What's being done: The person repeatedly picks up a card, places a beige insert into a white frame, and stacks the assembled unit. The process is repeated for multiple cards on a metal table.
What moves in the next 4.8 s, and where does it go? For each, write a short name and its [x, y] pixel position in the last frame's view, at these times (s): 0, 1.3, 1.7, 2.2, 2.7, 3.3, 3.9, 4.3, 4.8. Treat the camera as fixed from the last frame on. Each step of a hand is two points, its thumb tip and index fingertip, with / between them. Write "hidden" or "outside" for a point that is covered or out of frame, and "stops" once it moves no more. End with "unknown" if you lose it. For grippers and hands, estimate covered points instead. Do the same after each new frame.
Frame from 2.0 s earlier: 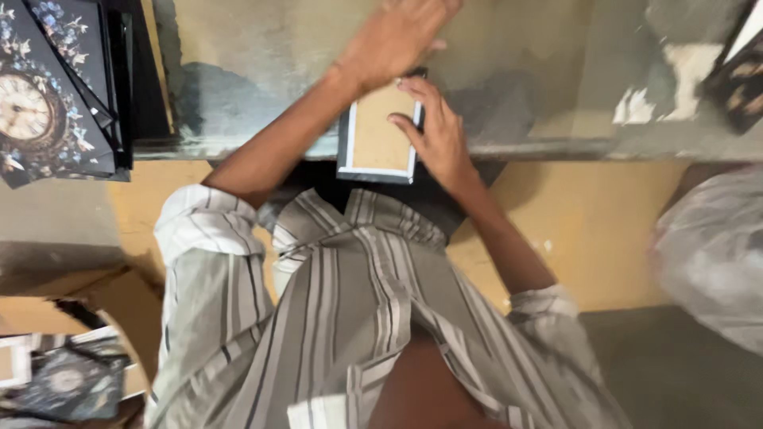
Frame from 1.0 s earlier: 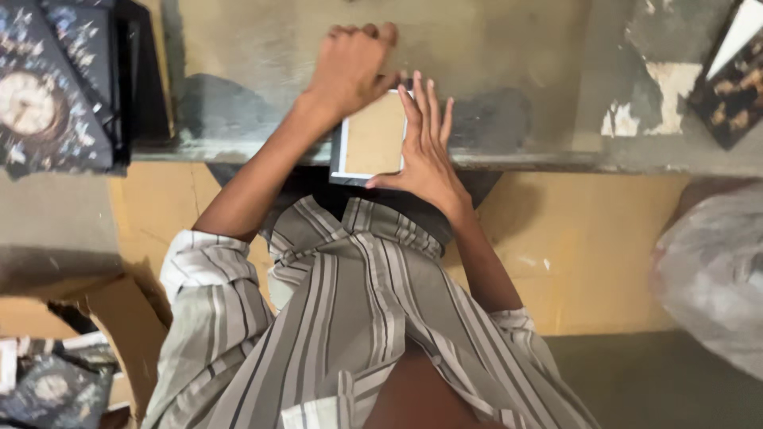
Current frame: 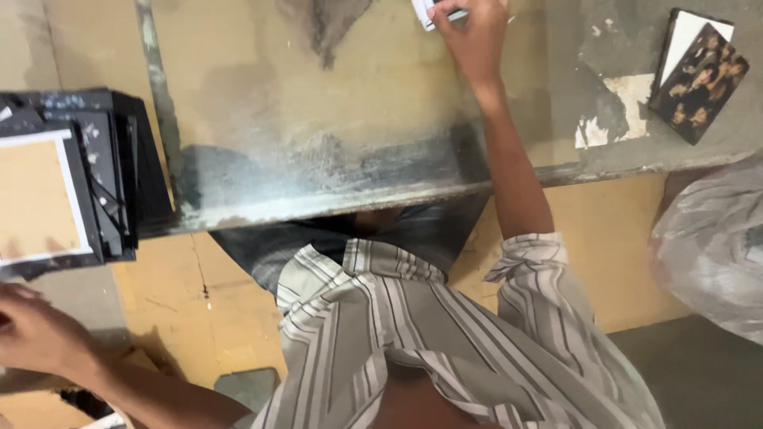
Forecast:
black floral card with beige backing: [447, 10] [498, 17] [418, 182] [360, 151] [358, 157] [385, 160] [379, 147] [383, 156] [378, 158]
left hand: outside/[28, 304] [223, 172]/[200, 135] [384, 179]/[400, 162] [342, 130]/[354, 110] [258, 181]/[263, 152] [338, 171]/[337, 171] [342, 145]/[373, 117] [339, 149]/[360, 127] [345, 151]/[360, 130]
right hand: [435, 15]/[446, 11] outside [469, 120]/[458, 115] [392, 123]/[384, 105] [402, 157]/[428, 105] [390, 180]/[404, 142] [401, 142]/[400, 118] [416, 137]/[419, 121] [387, 157]/[388, 116]

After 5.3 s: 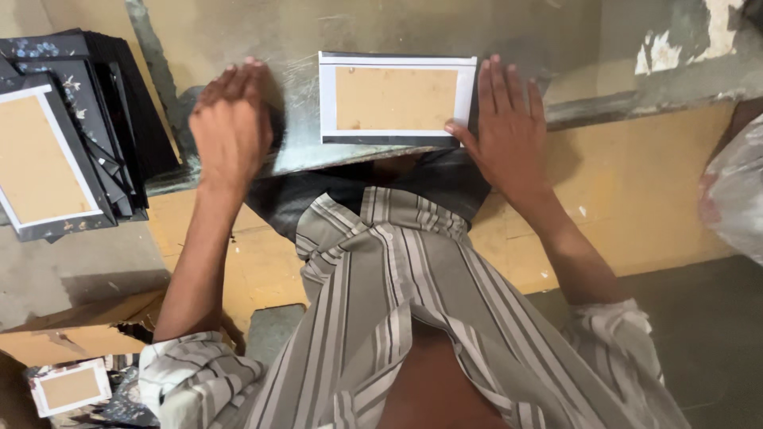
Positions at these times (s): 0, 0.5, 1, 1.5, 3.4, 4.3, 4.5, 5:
black floral card with beige backing: [397, 99] [395, 88] [406, 117] [402, 125] [351, 135] [376, 100] [390, 46] [399, 93]
left hand: [271, 98]/[264, 63] [367, 114]/[335, 140] [357, 51]/[375, 85] [379, 71]/[384, 71] unknown
right hand: [437, 125]/[484, 62] [433, 122]/[506, 43] [462, 51]/[437, 67] [431, 64]/[423, 67] [366, 134]/[437, 75] [392, 146]/[463, 45] [444, 90]/[526, 42] [467, 38]/[439, 36]

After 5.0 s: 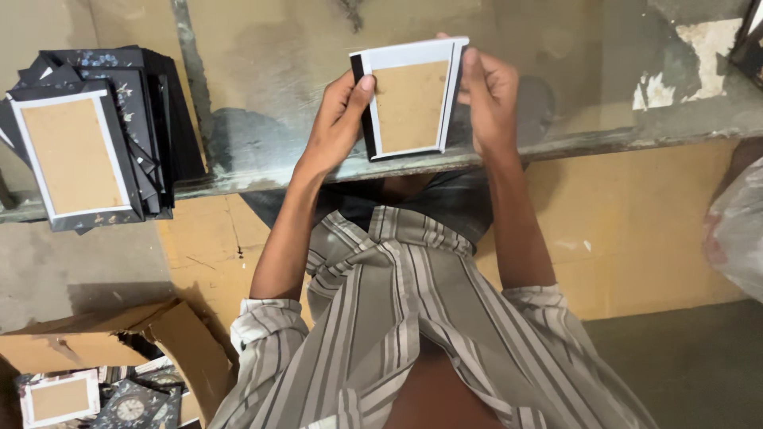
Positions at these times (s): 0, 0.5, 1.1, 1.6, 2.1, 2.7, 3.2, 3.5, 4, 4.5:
black floral card with beige backing: [408, 101] [406, 108] [385, 129] [384, 131] [362, 120] [352, 130] [60, 140] stops
left hand: [364, 76]/[387, 75] [369, 62]/[381, 62] [366, 106]/[365, 71] [375, 37]/[374, 40] [436, 52]/[438, 35] [347, 96]/[339, 88] [133, 208]/[36, 165] [238, 167]/[222, 117] [304, 141]/[304, 127] [292, 120]/[306, 118]
right hand: [472, 55]/[446, 53] [448, 65]/[440, 60] [411, 89]/[416, 64] [401, 127]/[403, 90] [388, 119]/[419, 73] [402, 146]/[472, 80] [468, 1]/outside outside unknown

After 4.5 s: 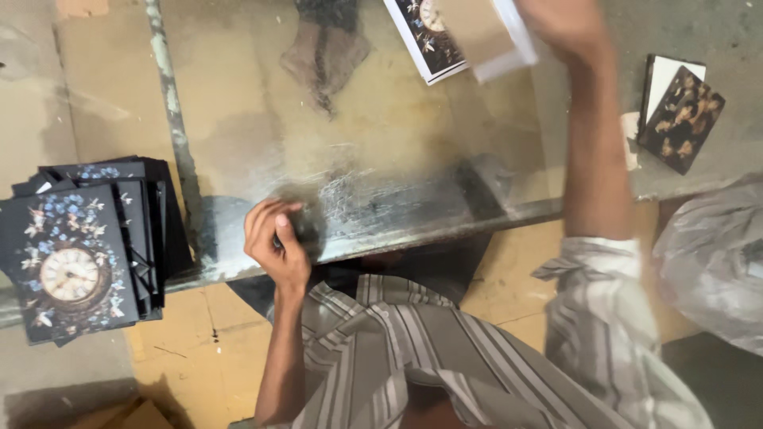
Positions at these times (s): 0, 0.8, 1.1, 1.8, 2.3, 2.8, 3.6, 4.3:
black floral card with beige backing: [491, 30] [383, 182] [383, 170] [374, 169] [383, 176] [386, 162] [383, 177] [402, 202]
left hand: [290, 209]/[302, 205] [362, 177]/[373, 150] [359, 148]/[361, 136] [297, 156]/[288, 123] [348, 215]/[364, 188] [356, 162]/[379, 128] [329, 166]/[323, 132] [358, 152]/[373, 168]
right hand: [500, 6]/[497, 2] [417, 156]/[411, 138] [409, 147]/[396, 132] [382, 180]/[421, 120] [406, 199]/[398, 183] [411, 150]/[402, 129] [383, 207]/[434, 135] [441, 152]/[420, 160]

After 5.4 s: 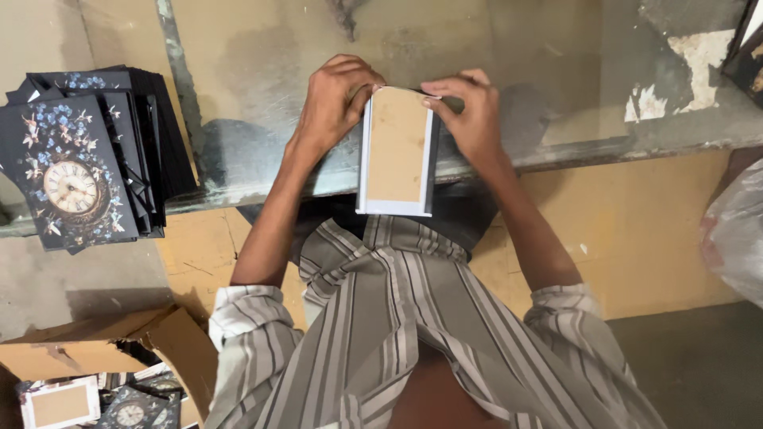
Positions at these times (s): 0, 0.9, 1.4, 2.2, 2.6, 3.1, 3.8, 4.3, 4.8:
black floral card with beige backing: [398, 150] [400, 146] [388, 145] [400, 100] [422, 123] [407, 114] [394, 132] [384, 152] [378, 150]
right hand: [429, 101]/[431, 86] [414, 139]/[430, 98] [401, 132]/[480, 78] [438, 147]/[525, 96] [444, 93]/[439, 79] [470, 73]/[454, 74] [430, 90]/[430, 72] [395, 143]/[401, 88] [389, 153]/[389, 111]

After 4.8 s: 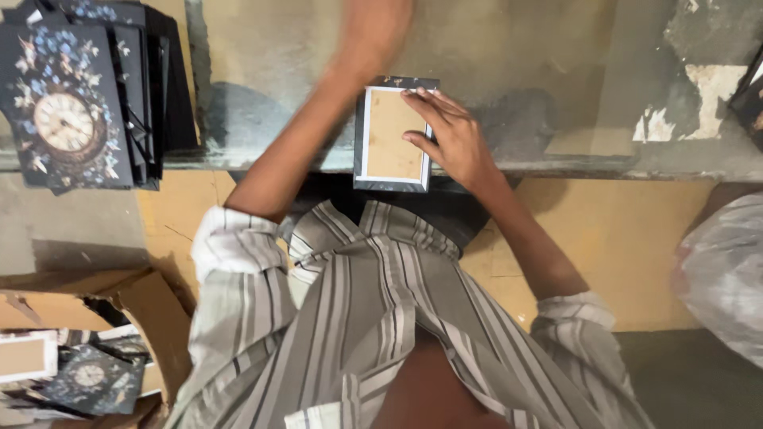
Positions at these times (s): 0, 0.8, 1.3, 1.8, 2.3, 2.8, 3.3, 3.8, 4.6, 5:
black floral card with beige backing: [396, 135] [381, 135] [263, 46] [187, 75] [110, 104] stops
right hand: [406, 140]/[412, 98] [386, 161]/[452, 75] [438, 123]/[510, 81] outside outside outside outside outside outside outside

